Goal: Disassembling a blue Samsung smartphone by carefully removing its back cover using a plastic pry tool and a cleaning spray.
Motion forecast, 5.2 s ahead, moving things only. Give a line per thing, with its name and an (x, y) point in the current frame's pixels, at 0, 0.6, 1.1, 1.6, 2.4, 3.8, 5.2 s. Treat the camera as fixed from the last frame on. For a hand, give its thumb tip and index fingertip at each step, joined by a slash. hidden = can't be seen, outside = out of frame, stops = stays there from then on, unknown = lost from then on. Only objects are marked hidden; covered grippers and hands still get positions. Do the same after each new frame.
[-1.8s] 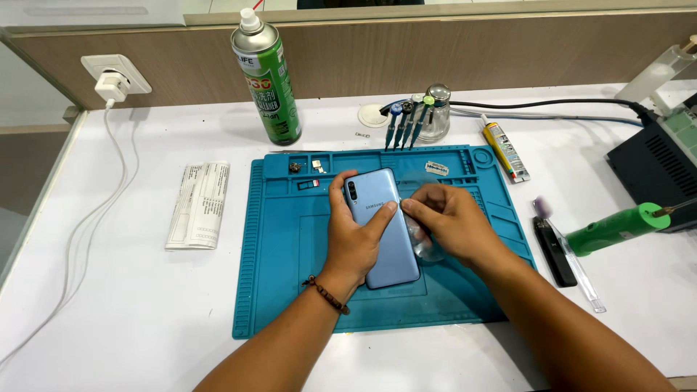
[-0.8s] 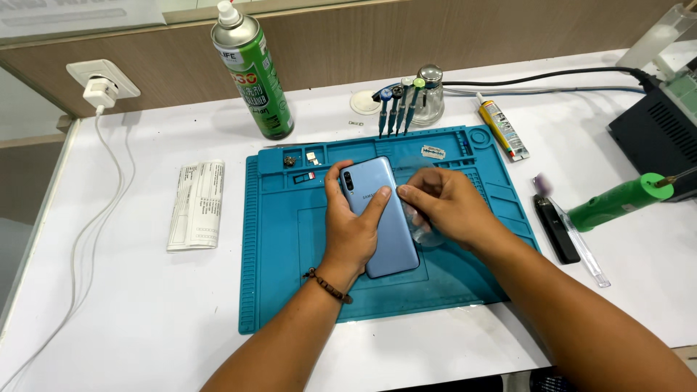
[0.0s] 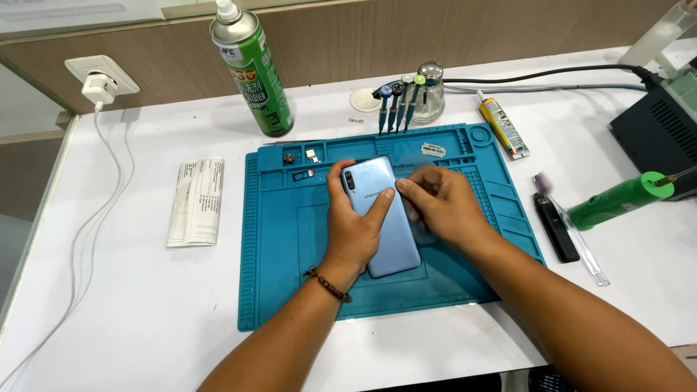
blue Samsung smartphone: (381, 217) (384, 217) (385, 219) (385, 220) (387, 219) (391, 228) (390, 231)
clear plastic pry sheet: (417, 207) (418, 205) (420, 204) (421, 207) (425, 205) (433, 210) (436, 213)
left hand: (397, 195)/(354, 164) (398, 196)/(356, 166) (400, 197)/(359, 165) (401, 198)/(359, 165) (401, 197)/(361, 162) (408, 204)/(372, 168) (409, 207)/(375, 169)
right hand: (399, 181)/(401, 194) (400, 181)/(402, 194) (403, 179)/(403, 190) (404, 184)/(406, 195) (405, 181)/(407, 194) (415, 187)/(415, 202) (415, 183)/(413, 201)

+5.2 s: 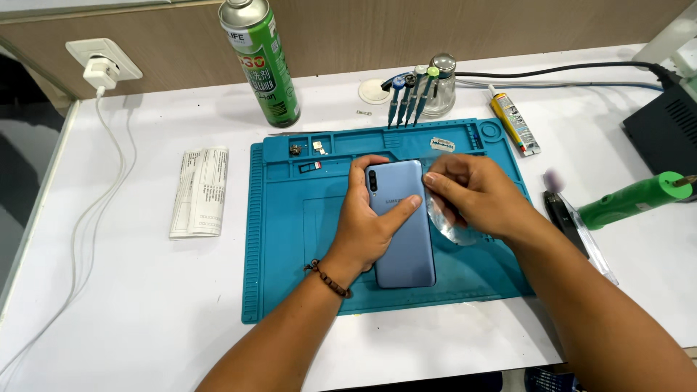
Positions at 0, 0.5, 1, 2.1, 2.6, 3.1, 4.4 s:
blue Samsung smartphone: (401, 224) (403, 222) (401, 223) (389, 220) (393, 224) (387, 218) (390, 217)
clear plastic pry sheet: (449, 207) (449, 205) (449, 207) (419, 208) stops
green contact cleaner spray can: (264, 65) (264, 65) (264, 65) (264, 65) (427, 83) (551, 267) (559, 141)
left hand: (422, 200)/(387, 160) (425, 200)/(390, 161) (422, 200)/(389, 161) (398, 186)/(367, 157) (398, 186)/(373, 160) stops
right hand: (427, 176)/(424, 194) (428, 171)/(423, 188) (427, 177)/(422, 192) (238, 78)/outside (401, 68)/outside (506, 230)/(471, 181) (544, 92)/outside

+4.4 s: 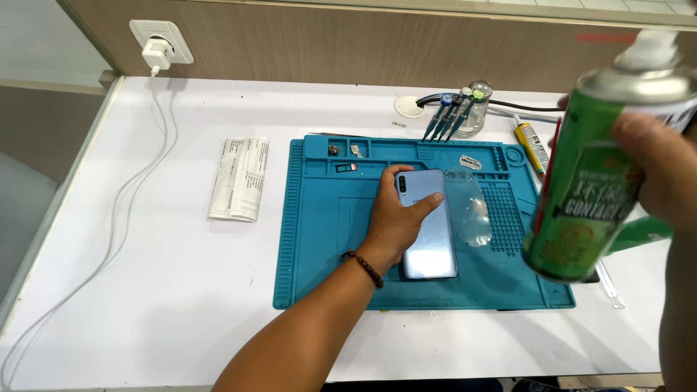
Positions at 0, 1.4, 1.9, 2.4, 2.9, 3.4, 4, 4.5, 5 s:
blue Samsung smartphone: (426, 224) (429, 226) (434, 231) (436, 231) (437, 233) (438, 234) (436, 236) (439, 236) (441, 240)
clear plastic pry sheet: (468, 208) (468, 208) (479, 227) (487, 222) (486, 221) (487, 219) (489, 224) (495, 219) (499, 217)
green contact cleaner spray can: (604, 169) (360, 68) stops
left hand: (441, 195)/(414, 172) (449, 203)/(419, 174) (458, 210)/(429, 177) (460, 213)/(431, 178) (458, 215)/(432, 180) (459, 216)/(433, 180) (460, 214)/(434, 181) (463, 219)/(439, 184) (464, 223)/(444, 187)
right hand: (607, 123)/(608, 42) (462, 176)/(477, 145) (453, 203)/(452, 206) (459, 198)/(457, 202) (460, 195)/(456, 203) (462, 195)/(457, 205) (463, 196)/(459, 208) (463, 194)/(460, 206) (468, 194)/(465, 207)

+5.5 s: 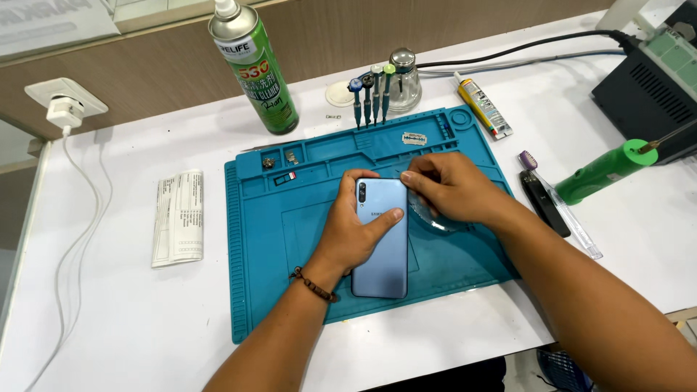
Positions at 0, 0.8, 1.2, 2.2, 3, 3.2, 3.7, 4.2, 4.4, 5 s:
blue Samsung smartphone: (381, 237) (380, 240) (382, 243) (370, 243) (370, 255) (370, 255) (370, 256) stops
clear plastic pry sheet: (431, 201) (434, 201) (429, 202) (426, 199) (416, 210) (420, 209) (413, 209) (417, 211) (414, 210) (423, 213)
left hand: (403, 218)/(379, 182) (402, 219)/(381, 183) (404, 228)/(387, 188) (383, 211)/(382, 199) (384, 220)/(378, 219) (385, 220)/(379, 217) (386, 223)/(381, 219) (387, 226)/(382, 221) (384, 226)/(380, 221) (390, 230)/(385, 222)
right hand: (408, 177)/(410, 194) (409, 175)/(411, 192) (408, 173)/(412, 189) (404, 186)/(402, 190) (391, 194)/(392, 200) (398, 196)/(399, 201) (388, 194)/(390, 200) (392, 198)/(395, 205) (388, 194)/(392, 200) (394, 200)/(399, 207)

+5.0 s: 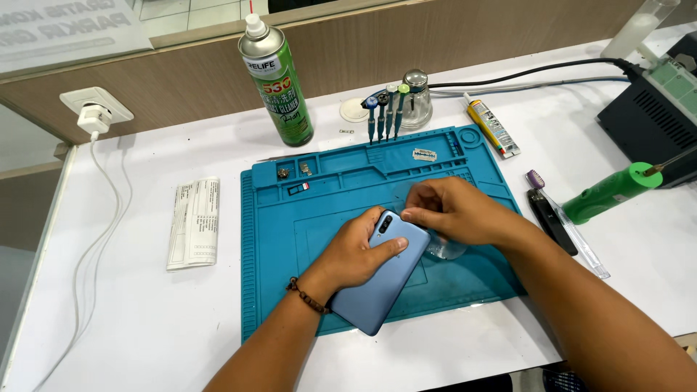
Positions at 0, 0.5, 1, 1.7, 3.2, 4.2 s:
clear plastic pry sheet: (433, 226) (420, 224) (432, 230) (419, 218) (409, 208) (402, 205)
left hand: (401, 242)/(396, 234) (394, 242)/(392, 233) (398, 246)/(394, 239) (398, 250)/(395, 240) (398, 249)/(396, 239) (407, 255)/(406, 238)
right hand: (406, 213)/(410, 220) (399, 208)/(402, 215) (405, 217)/(409, 223) (401, 213)/(401, 215) (402, 212)/(404, 217) (393, 210)/(395, 213)

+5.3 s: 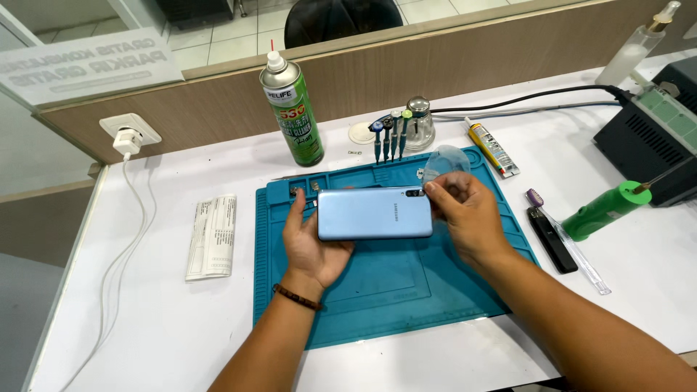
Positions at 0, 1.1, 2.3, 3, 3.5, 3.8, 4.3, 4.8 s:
blue Samsung smartphone: (375, 213) (344, 218) (354, 219) (357, 220) (359, 222) stops
clear plastic pry sheet: (446, 177) (405, 234) (406, 235) (407, 235) (411, 237) (411, 236) stops
left hand: (308, 193)/(353, 187) (364, 216)/(324, 196) (376, 221)/(331, 193) (380, 224)/(339, 197) (383, 226)/(343, 197) (382, 226)/(345, 195) (383, 223)/(347, 197) (386, 223)/(352, 199)
right hand: (423, 188)/(427, 187) (389, 238)/(390, 238) (393, 232)/(393, 236) (392, 230)/(392, 235) (395, 232)/(393, 236) (397, 233)/(394, 235) (394, 232)/(393, 235) (394, 226)/(394, 232)

